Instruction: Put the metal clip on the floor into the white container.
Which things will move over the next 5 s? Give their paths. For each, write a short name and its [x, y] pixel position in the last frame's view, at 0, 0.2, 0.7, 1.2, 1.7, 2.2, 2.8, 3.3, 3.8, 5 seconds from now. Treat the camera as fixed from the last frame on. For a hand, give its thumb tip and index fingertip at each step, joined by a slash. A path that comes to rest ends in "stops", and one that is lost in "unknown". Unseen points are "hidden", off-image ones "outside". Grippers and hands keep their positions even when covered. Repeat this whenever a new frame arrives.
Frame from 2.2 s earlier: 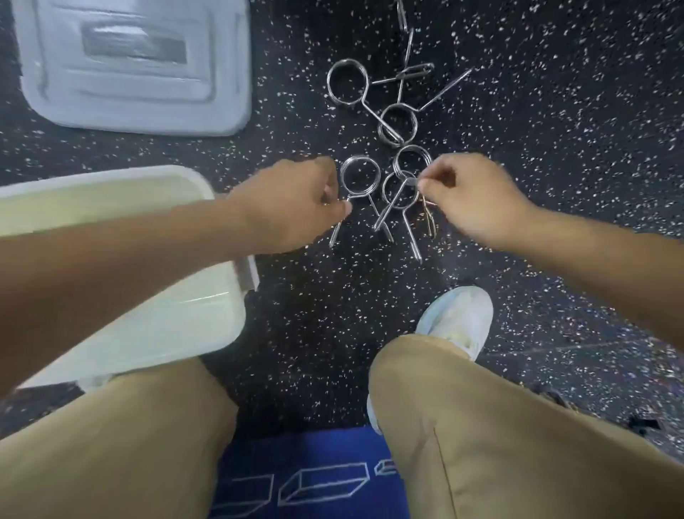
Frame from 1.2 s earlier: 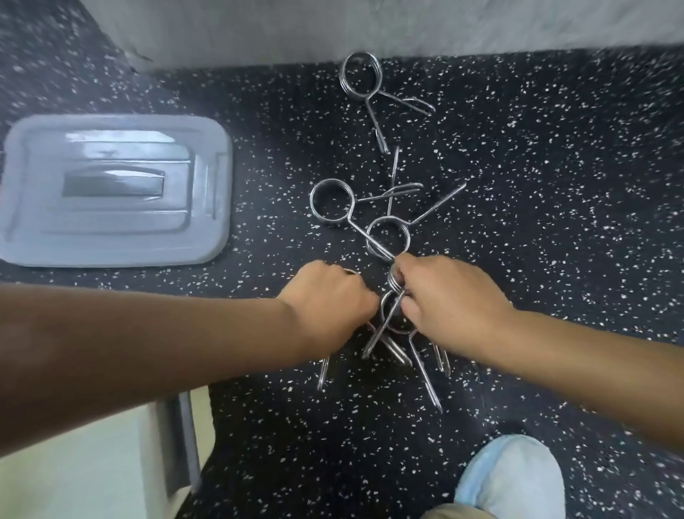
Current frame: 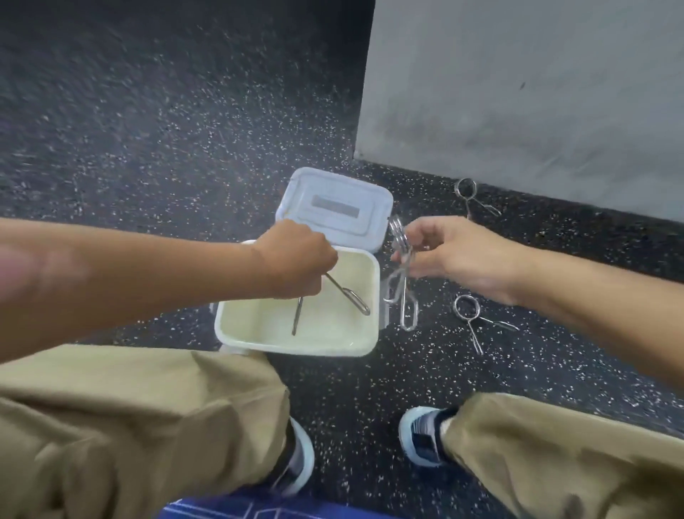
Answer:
metal spring clip: [329, 280] [307, 298] [292, 309] [287, 306] [285, 309] [292, 314] stops
metal spring clip: [402, 265] [371, 289] [357, 308] [342, 300] [330, 306] [322, 311] [322, 314] [328, 309] stops
left hand: [307, 268]/[304, 266] [286, 285]/[282, 285] [271, 301]/[274, 304] [268, 299]/[276, 299] [280, 300]/[272, 296] [294, 298]/[284, 293] [324, 294]/[320, 289] [395, 276]/[383, 274] [448, 264]/[435, 264] [424, 252]/[427, 253]
right hand: [404, 269]/[397, 257] [385, 289]/[365, 278] [352, 274]/[352, 297] [337, 270]/[341, 284] [335, 282]/[329, 283] [337, 295]/[336, 283] [334, 284]/[332, 283] [437, 284]/[442, 287] [495, 322]/[485, 304] [483, 315]/[468, 304]

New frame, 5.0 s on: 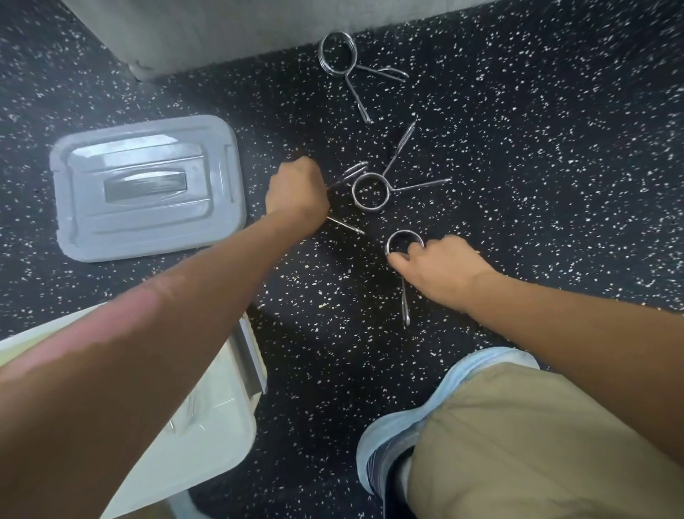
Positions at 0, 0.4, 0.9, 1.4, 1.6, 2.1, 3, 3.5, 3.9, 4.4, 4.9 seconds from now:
metal spring clip: [405, 257] [397, 247] [326, 234] [221, 308] [198, 332] [205, 353] [151, 357] [192, 347] [201, 358] stops
metal spring clip: [329, 198] [298, 223] [138, 317] [88, 401] [119, 400] [141, 392] [131, 386] stops
left hand: [311, 197]/[315, 198] [279, 219]/[288, 213] [89, 306]/[114, 294] [39, 401]/[58, 395] [80, 383]/[92, 381] [96, 389]/[124, 374] outside outside outside outside [268, 189]/[242, 206]
right hand: [424, 262]/[400, 251] [419, 256]/[386, 238] [360, 239]/[327, 216] [243, 316]/[230, 305] [204, 343]/[199, 328] [200, 363]/[200, 344] [208, 374]/[174, 376] [214, 364]/[192, 349] [167, 342]/[153, 347] outside [421, 85]/[432, 74]

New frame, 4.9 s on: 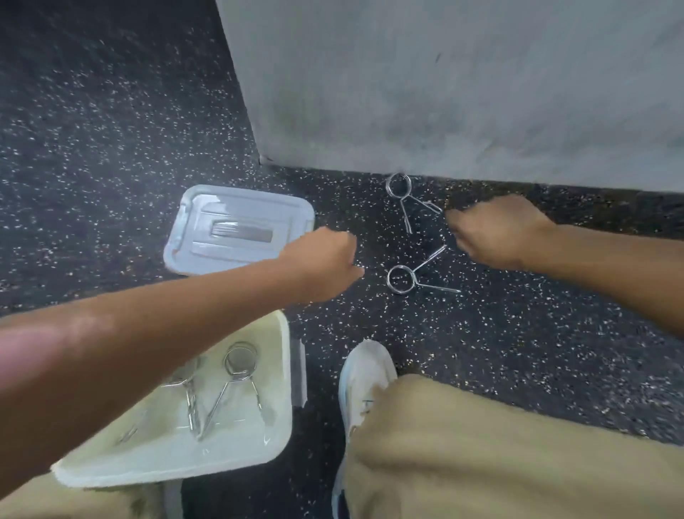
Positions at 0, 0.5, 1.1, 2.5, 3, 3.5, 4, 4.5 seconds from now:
metal spring clip: [414, 278] [414, 278] [404, 280] [178, 373] [183, 381] [180, 371] [132, 363] [138, 365]
metal spring clip: [404, 196] [404, 196] [403, 201] [274, 304] [230, 369] [234, 375] [243, 370] [242, 365]
left hand: [360, 263]/[338, 268] [389, 269]/[374, 282] [382, 273]/[375, 273] [158, 342]/[149, 339] [133, 363]/[142, 371] [131, 367]/[145, 371] [94, 366]/[74, 359] [136, 365]/[131, 363]
right hand: [459, 230]/[466, 225] [424, 221]/[412, 204] [399, 224]/[410, 194] [255, 297]/[266, 319] [226, 370]/[225, 373] [221, 390]/[227, 379] [223, 389]/[233, 379] [210, 390]/[222, 380]

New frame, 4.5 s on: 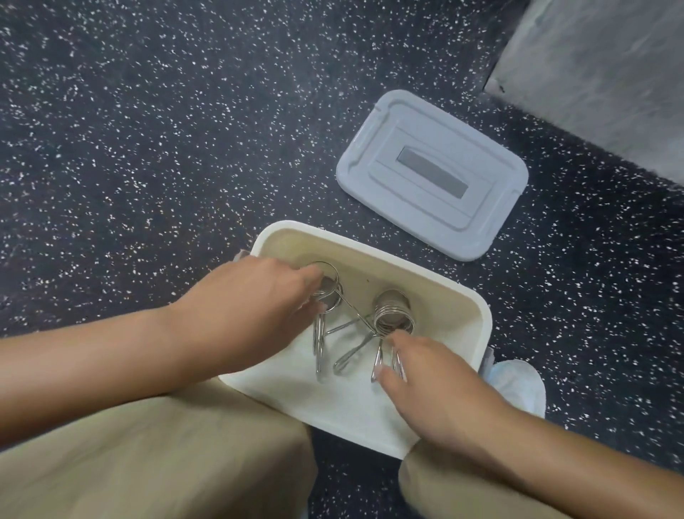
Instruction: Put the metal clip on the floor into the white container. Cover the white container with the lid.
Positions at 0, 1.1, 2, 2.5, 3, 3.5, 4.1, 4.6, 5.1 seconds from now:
metal spring clip: [327, 303] [329, 295] [324, 306] [308, 331] hidden hidden hidden hidden hidden
grey plastic lid with handle: [432, 173] [426, 169] [474, 160] [500, 235] [344, 320] [343, 339] [350, 338] stops
left hand: [325, 302]/[311, 291] [298, 294]/[310, 297] [276, 298]/[291, 312] [257, 309]/[220, 298] [166, 270]/[126, 285] [195, 274]/[172, 300] [256, 330]/[217, 314] [250, 326]/[216, 298] [247, 300]/[230, 277]
right hand: [376, 357]/[381, 346] [430, 170]/[449, 148] [482, 163]/[514, 167] [512, 232]/[560, 205] [341, 327]/[369, 294] [344, 347]/[362, 328] [442, 352]/[504, 335] [444, 351]/[470, 370] [446, 348]/[479, 343]

